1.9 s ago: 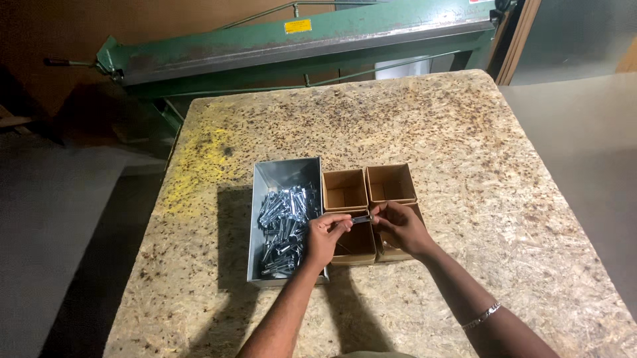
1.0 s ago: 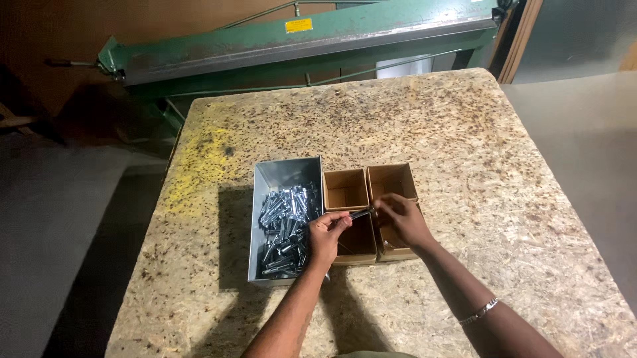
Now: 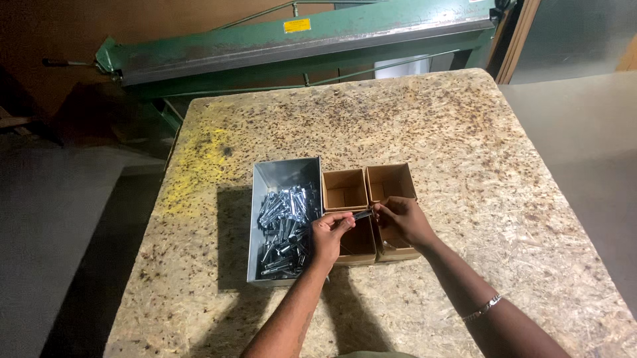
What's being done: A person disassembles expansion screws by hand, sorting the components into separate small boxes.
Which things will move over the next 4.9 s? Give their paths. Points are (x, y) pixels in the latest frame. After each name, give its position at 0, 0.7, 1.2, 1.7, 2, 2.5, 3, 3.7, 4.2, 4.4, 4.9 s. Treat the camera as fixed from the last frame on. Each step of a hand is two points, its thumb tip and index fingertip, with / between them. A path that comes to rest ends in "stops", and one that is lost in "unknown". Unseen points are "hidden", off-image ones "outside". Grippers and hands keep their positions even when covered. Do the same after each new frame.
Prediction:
steel expansion bolt: (358, 216) (364, 214) (338, 209) (325, 204) (326, 202) (334, 204) (343, 204) (353, 208) (360, 211) (360, 216) (341, 207)
steel expansion sleeve: hidden hidden hidden hidden hidden hidden hidden (361, 203) (373, 204) (374, 208) (403, 191)
small steel nut: (374, 211) (378, 205) (359, 205) (342, 204) (333, 204) stops
flat steel washer: hidden (375, 208) (345, 204) (331, 200) (332, 198) (341, 200) (377, 184) hidden hidden hidden (388, 195)
left hand: (353, 218)/(350, 212) (354, 217)/(355, 217) (331, 215)/(331, 215) (319, 212)/(319, 211) (320, 210)/(320, 209) (325, 212)/(324, 210) (334, 211)/(335, 209) (346, 212)/(346, 206) (354, 214)/(357, 207) (354, 216)/(358, 210) (328, 212)/(328, 202)
right hand: (376, 208)/(374, 210) (376, 210)/(373, 203) (391, 195)/(389, 190) (371, 215)/(375, 221) (371, 217)/(371, 219) (352, 205)/(344, 171) (367, 188)/(372, 178) (363, 203)/(360, 196) (377, 205)/(375, 199) (375, 210)/(376, 207) (413, 189)/(412, 183)

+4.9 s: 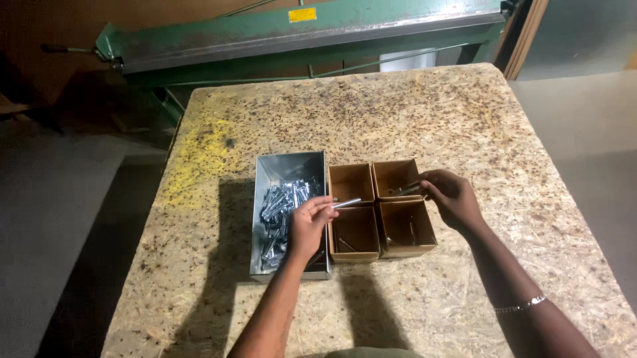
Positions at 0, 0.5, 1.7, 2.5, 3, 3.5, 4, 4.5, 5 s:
steel expansion bolt: (345, 203) (352, 229) hidden hidden hidden hidden hidden hidden hidden
steel expansion sleeve: (409, 188) (406, 211) hidden hidden hidden hidden hidden hidden hidden
steel expansion bolt: hidden hidden (292, 214) (351, 223) (368, 213) stops
left hand: (332, 207)/(332, 198) (357, 216)/(354, 217) (293, 222)/(294, 215) (351, 226)/(355, 217) (373, 218)/(370, 208) stops
right hand: (419, 186)/(418, 180) (406, 216)/(400, 210) (385, 227)/(385, 221) (357, 219)/(353, 220) (377, 212)/(374, 210) (377, 211)/(378, 213) (376, 212)/(375, 210) (380, 222)/(378, 215) (380, 212)/(380, 213)

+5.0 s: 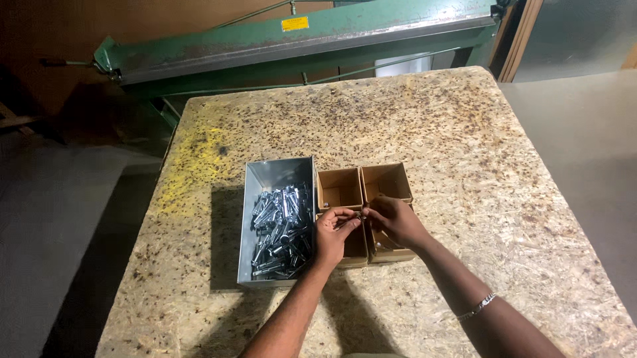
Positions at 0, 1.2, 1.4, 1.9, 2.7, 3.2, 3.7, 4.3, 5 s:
small brown cardboard box: (386, 183) (386, 183) (386, 183) (386, 183) (386, 183) (386, 183) (386, 183) (386, 183) (402, 177)
steel expansion bolt: (354, 217) (341, 212) (338, 213) (350, 214) (347, 218) (338, 218) (338, 225) (346, 225) (344, 228)
steel expansion sleeve: hidden hidden hidden hidden (351, 211) (362, 193) (397, 210) hidden hidden
small steel nut: (362, 214) (359, 190) (346, 189) (326, 200) (326, 200) (326, 200) (326, 200) (326, 200) hidden
left hand: (360, 219)/(352, 210) (346, 213)/(337, 208) (343, 214)/(334, 210) (354, 214)/(348, 209) (347, 213)/(348, 199) (332, 204)/(344, 216) (339, 225)/(342, 216) (343, 225)/(349, 220) (342, 192)/(344, 198)
right hand: (362, 215)/(363, 217) (357, 193)/(356, 192) (351, 189)/(352, 183) (360, 214)/(356, 209) (372, 203)/(369, 189) (369, 194)/(369, 190) (391, 192)/(389, 197) (382, 227)/(382, 222) (419, 184)/(422, 176)

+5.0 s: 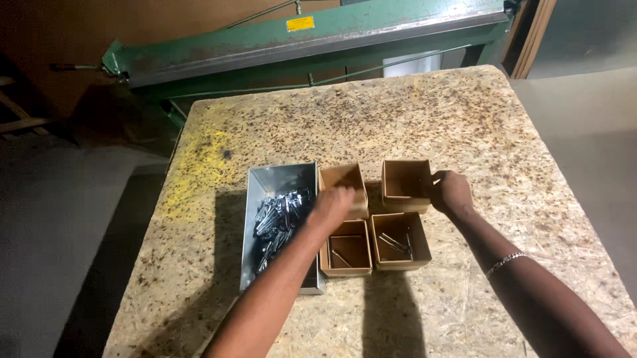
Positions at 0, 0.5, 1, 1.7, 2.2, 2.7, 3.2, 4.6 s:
small brown cardboard box: (342, 185) (345, 122) (401, 152) (384, 191) stops
small brown cardboard box: (406, 184) (345, 195) stops
left hand: (344, 200)/(347, 205) (344, 148)/(349, 149) (405, 174)/(405, 181) (335, 197)/(337, 200) (303, 214)/(294, 202) (339, 244)/(345, 234) (349, 243)/(351, 235) (350, 228)/(354, 217)
right hand: (424, 192)/(427, 183) (363, 198)/(366, 192) (392, 225)/(393, 219) (415, 201)/(414, 195) (416, 202)/(425, 191) (353, 237)/(351, 234) (354, 239)/(354, 237) (360, 212)/(361, 218)

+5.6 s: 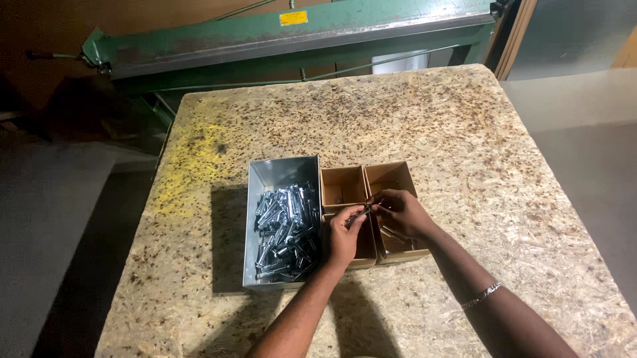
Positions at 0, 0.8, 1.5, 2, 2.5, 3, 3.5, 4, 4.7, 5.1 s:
steel expansion bolt: (357, 215) (359, 212) (357, 210) (343, 210) (342, 227) (340, 220) (326, 209) (332, 211) (355, 209) (351, 232)
steel expansion sleeve: hidden hidden hidden hidden hidden hidden hidden (337, 208) (372, 202) (408, 223)
flat steel washer: hidden (370, 205) (367, 204) (353, 201) (349, 217) (349, 211) (334, 200) (343, 206) (330, 199) (330, 199)
left hand: (364, 216)/(364, 207) (358, 214)/(363, 207) (361, 210)/(361, 204) (347, 209)/(346, 204) (346, 226)/(344, 220) (345, 218)/(344, 212) (331, 209)/(330, 203) (335, 212)/(335, 202) (349, 214)/(355, 201) (339, 236)/(354, 221)
right hand: (372, 209)/(368, 205) (373, 200)/(375, 204) (376, 211)/(374, 201) (392, 192)/(390, 178) (398, 210)/(400, 198) (388, 205)/(393, 183) (358, 195)/(357, 182) (340, 202)/(336, 198) (385, 199)/(385, 196) (404, 224)/(404, 218)

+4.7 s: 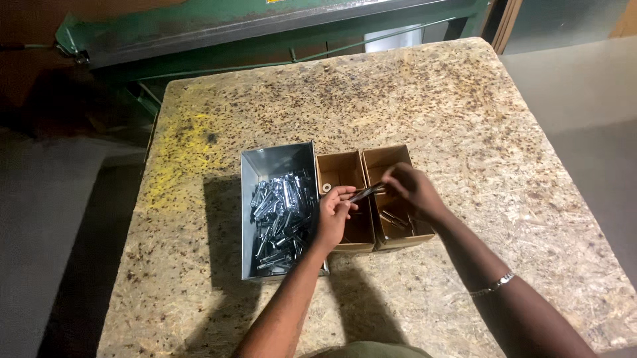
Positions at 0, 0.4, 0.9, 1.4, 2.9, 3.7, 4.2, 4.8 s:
steel expansion bolt: (353, 198) (350, 221) hidden hidden hidden hidden hidden hidden
steel expansion sleeve: (371, 190) (408, 210) hidden hidden hidden hidden hidden hidden
steel expansion bolt: hidden hidden hidden (294, 183) (363, 196) (358, 196) stops
left hand: (347, 203)/(353, 190) (338, 226)/(352, 210) (298, 187)/(297, 177) (300, 187)/(294, 180) (361, 201)/(364, 196) (356, 199)/(358, 193) stops
right hand: (384, 187)/(384, 183) (404, 210)/(404, 204) (395, 211)/(397, 210) (394, 209)/(391, 201) (379, 183)/(379, 187) (373, 183)/(375, 186) (376, 179)/(377, 182) (386, 180)/(381, 165)

